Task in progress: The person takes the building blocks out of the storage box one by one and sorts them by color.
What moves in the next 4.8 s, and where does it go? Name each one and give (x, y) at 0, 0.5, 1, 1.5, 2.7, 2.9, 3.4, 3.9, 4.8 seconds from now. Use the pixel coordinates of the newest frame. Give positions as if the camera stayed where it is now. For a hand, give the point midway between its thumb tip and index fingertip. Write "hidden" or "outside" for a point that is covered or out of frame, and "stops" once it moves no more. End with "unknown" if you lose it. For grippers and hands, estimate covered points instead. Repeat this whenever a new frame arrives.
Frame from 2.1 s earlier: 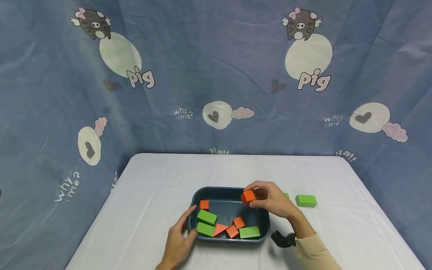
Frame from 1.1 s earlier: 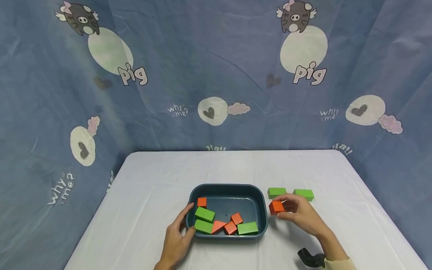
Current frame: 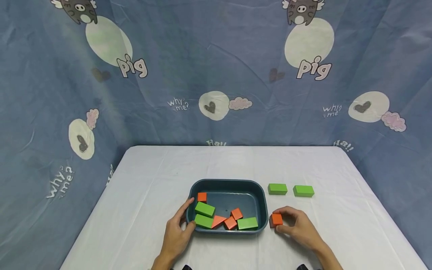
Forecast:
right hand: (267, 220) (266, 222) (266, 222) (272, 211) (256, 190) (250, 187) (239, 185) (228, 184) (211, 182)

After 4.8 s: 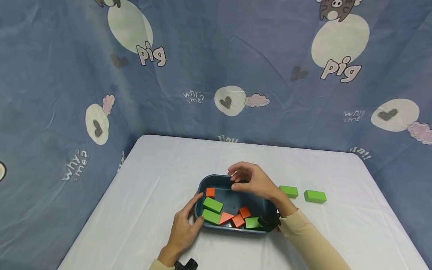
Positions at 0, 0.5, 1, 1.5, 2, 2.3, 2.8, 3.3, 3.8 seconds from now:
red cube block: (210, 193) (210, 193) (210, 193) (210, 193) (211, 196) (214, 198) (219, 199) (219, 196) (224, 193)
right hand: (223, 179) (215, 184) (210, 188) (207, 191) (206, 194) (209, 196) (212, 200) (213, 198) (217, 195)

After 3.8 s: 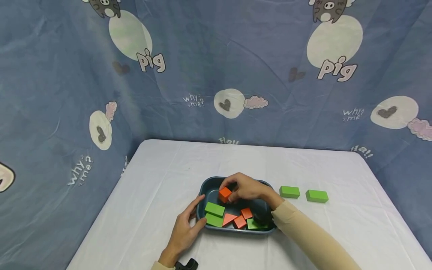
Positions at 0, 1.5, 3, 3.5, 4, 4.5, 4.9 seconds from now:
red cube block: (225, 194) (294, 186) (308, 223) stops
right hand: (218, 196) (285, 187) (298, 223) (297, 223) (297, 224) (299, 217) (303, 206)

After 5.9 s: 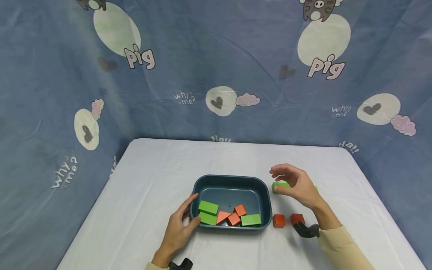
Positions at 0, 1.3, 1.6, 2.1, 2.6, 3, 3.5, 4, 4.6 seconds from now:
green rectangular block: (209, 208) (209, 208) (209, 208) (209, 208) (207, 207) (208, 207) (210, 201) (208, 198) (220, 186)
right hand: (266, 179) (210, 173) (202, 182) (195, 192) (196, 205) (199, 207) (202, 204) (200, 199) (211, 188)

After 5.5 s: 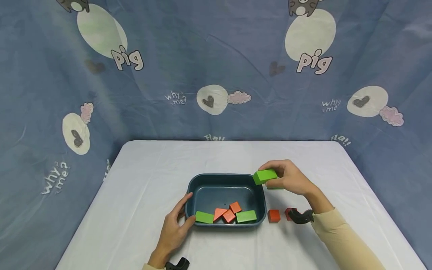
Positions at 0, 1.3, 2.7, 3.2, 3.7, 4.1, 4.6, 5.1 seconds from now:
green rectangular block: (265, 176) (325, 177) (329, 185) stops
right hand: (255, 178) (313, 176) (317, 185) (320, 175) (305, 166) (290, 160) (266, 156) (241, 158)

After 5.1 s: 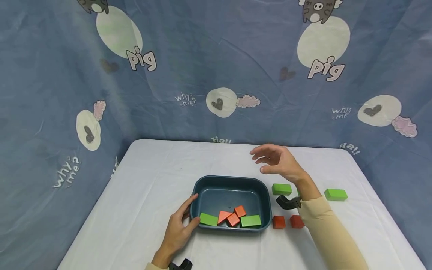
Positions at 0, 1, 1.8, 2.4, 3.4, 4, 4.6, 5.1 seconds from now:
green rectangular block: (209, 220) (209, 220) (209, 220) (209, 219) (213, 221) (211, 216) (216, 199) (232, 188)
right hand: (249, 161) (209, 193) (201, 209) (205, 217) (209, 220) (205, 217) (209, 200) (224, 189)

